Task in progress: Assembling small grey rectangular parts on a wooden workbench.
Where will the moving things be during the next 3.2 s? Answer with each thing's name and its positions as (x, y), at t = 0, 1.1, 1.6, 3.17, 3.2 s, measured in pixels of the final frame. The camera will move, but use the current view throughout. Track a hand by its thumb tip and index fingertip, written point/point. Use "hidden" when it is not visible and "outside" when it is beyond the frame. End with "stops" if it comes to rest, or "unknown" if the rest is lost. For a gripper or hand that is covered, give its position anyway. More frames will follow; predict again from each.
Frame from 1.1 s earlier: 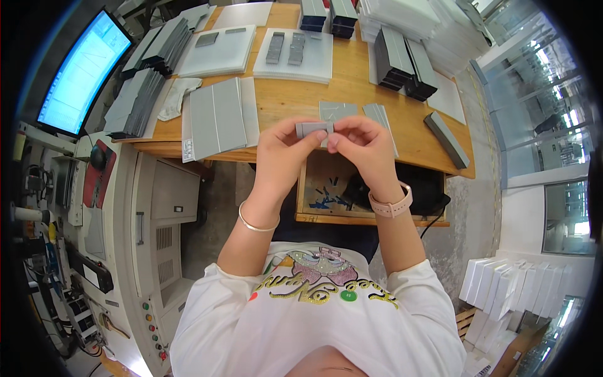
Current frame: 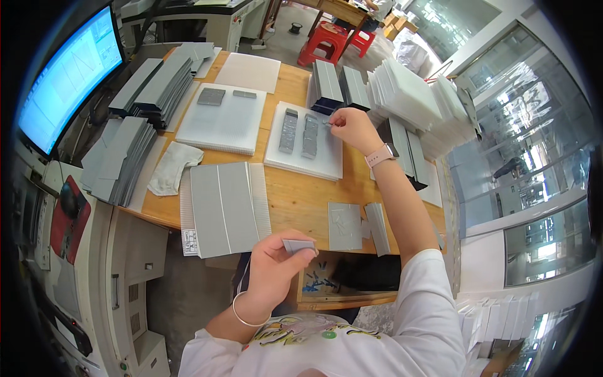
small stack of grey rectangular pieces: (300, 246) (246, 302) (243, 324) (242, 297) (242, 296)
left hand: (310, 252)/(308, 239) (255, 307)/(253, 287) (250, 327)/(252, 310) (248, 302)/(247, 282) (248, 303)/(247, 282)
right hand: (334, 129)/(335, 123) (337, 308)/(342, 297) (335, 323)/(339, 316) (318, 281)/(319, 276) (317, 285)/(318, 280)

